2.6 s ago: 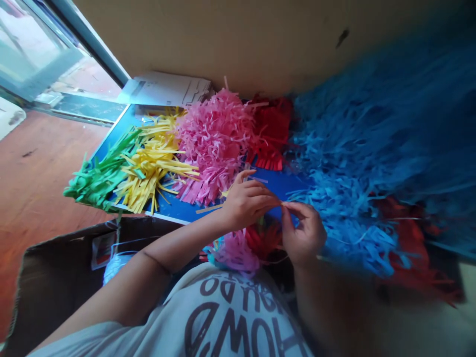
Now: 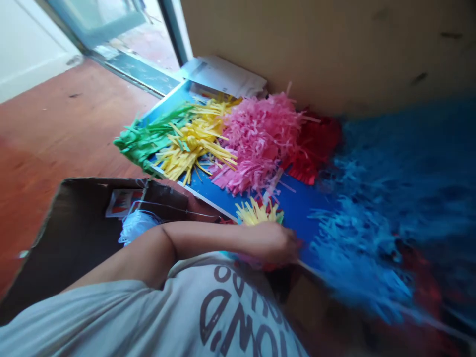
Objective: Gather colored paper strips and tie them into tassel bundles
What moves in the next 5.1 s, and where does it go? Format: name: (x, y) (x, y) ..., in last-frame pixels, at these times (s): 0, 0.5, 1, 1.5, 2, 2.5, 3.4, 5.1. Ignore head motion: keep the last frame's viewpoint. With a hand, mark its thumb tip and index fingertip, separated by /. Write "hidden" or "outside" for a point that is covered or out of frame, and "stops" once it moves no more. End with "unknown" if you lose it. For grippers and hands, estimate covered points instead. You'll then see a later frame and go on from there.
green fringed paper strip: hidden hidden hidden hidden (175, 127) (178, 126) (149, 87) (322, 214)
yellow paper tassel: (257, 213) (263, 234) stops
multicolored tassel bundle: (257, 238) (244, 245) stops
white string: (327, 279) hidden hidden hidden hidden hidden hidden (357, 278)
left hand: (291, 270)/(289, 273) (177, 144)/(184, 146) (165, 153)/(138, 142) (106, 158)/(93, 157) (181, 142)/(179, 139) (175, 139)/(178, 140) (121, 62)/(130, 60) (298, 204)/(302, 206)

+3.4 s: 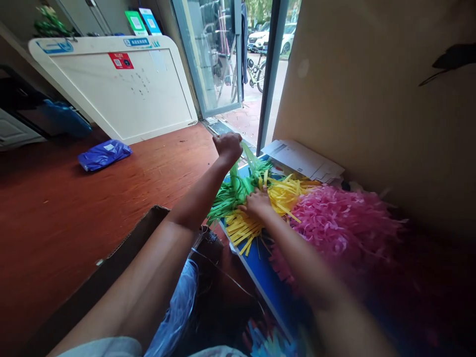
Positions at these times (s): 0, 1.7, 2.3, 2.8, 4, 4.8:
green fringed paper strip: (245, 159) outside outside outside outside outside
left hand: (237, 143)/(241, 141) outside outside (353, 274)/(371, 274) outside (378, 341)/(359, 327)

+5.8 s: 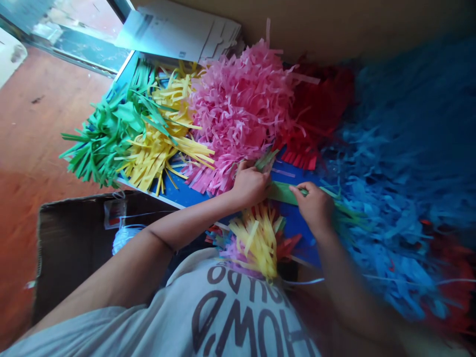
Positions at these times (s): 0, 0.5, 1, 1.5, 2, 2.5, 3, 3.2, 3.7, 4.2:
left hand: (270, 186)/(265, 182) (272, 196)/(268, 195) (273, 191)/(270, 192) (270, 192)/(265, 191) (269, 188)/(262, 189) (273, 192)/(273, 193) (277, 190)/(273, 190) (278, 191)/(274, 191) (270, 189)/(266, 188) (271, 187)/(266, 186)
right hand: (293, 184)/(298, 188) (289, 201)/(289, 201) (289, 196)/(291, 198) (298, 201)/(295, 202) (297, 196)/(300, 203) (294, 199)/(292, 198) (292, 193)/(290, 195) (290, 194)/(288, 194) (305, 199)/(304, 202) (304, 196)/(306, 200)

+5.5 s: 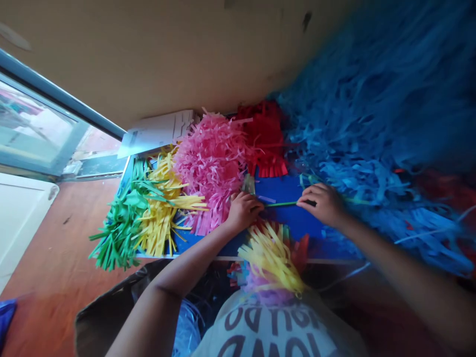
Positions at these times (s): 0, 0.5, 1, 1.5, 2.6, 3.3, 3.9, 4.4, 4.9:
green fringed paper strip: (280, 204) (279, 203) (278, 199) (279, 253) (236, 249) (268, 255) (274, 261) (277, 256) (303, 253)
white string: (398, 241) (398, 241) (398, 241) (398, 241) (398, 241) (398, 241) (418, 242) (417, 238) (426, 234)
left hand: (264, 207)/(263, 208) (266, 205)/(267, 203) (273, 202)/(274, 202) (265, 230)/(268, 222) (232, 211)/(232, 214) (276, 247)/(279, 241) (284, 263)/(280, 258) (292, 267)/(288, 250) (320, 258)/(317, 250)
right hand: (297, 201)/(299, 203) (298, 199)/(300, 201) (280, 198)/(282, 202) (270, 240)/(272, 231) (287, 173)/(287, 176) (280, 240)/(287, 233) (292, 251)/(292, 245) (294, 249)/(293, 244) (321, 251)/(315, 246)

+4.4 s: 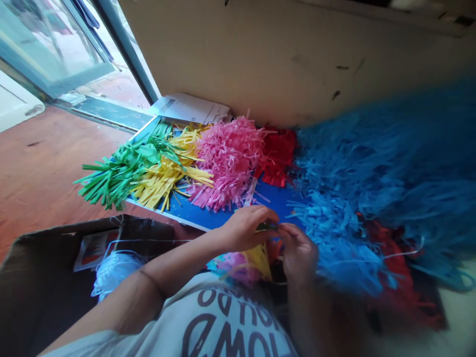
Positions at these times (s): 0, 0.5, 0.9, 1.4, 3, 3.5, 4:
green fringed paper strip: (266, 229) (285, 233) (282, 231) (276, 230) outside (213, 238) (227, 238)
multicolored tassel bundle: (242, 266) (242, 266) (242, 266) (242, 266) (229, 285) (228, 246) (237, 242)
white string: (357, 261) (369, 259) (322, 261) (325, 258) outside (327, 326) (270, 318)
left hand: (278, 234)/(277, 225) (298, 234)/(296, 232) (297, 232)/(298, 234) (294, 225)/(295, 227) outside (249, 278)/(248, 272) (263, 299)/(260, 296)
right hand: (280, 229)/(278, 229) (297, 236)/(293, 234) (427, 236)/(425, 234) (454, 245)/(443, 242) outside unknown

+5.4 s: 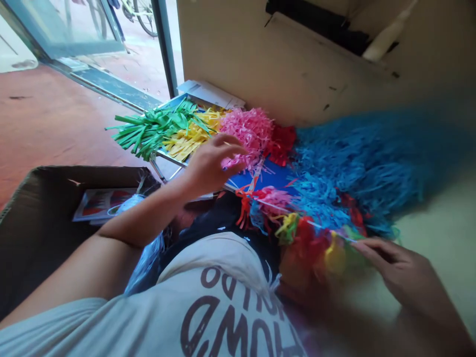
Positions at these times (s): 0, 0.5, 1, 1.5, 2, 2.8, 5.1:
multicolored tassel bundle: (299, 230) (243, 244) (241, 246) (255, 218) (268, 203) (251, 229) (253, 221)
white string: (312, 224) (326, 235) (283, 258) (268, 198) (302, 181) (285, 235) hidden
left hand: (250, 171)/(252, 162) (261, 219)/(259, 219) (256, 232)/(250, 229) (227, 180)/(228, 182) unknown

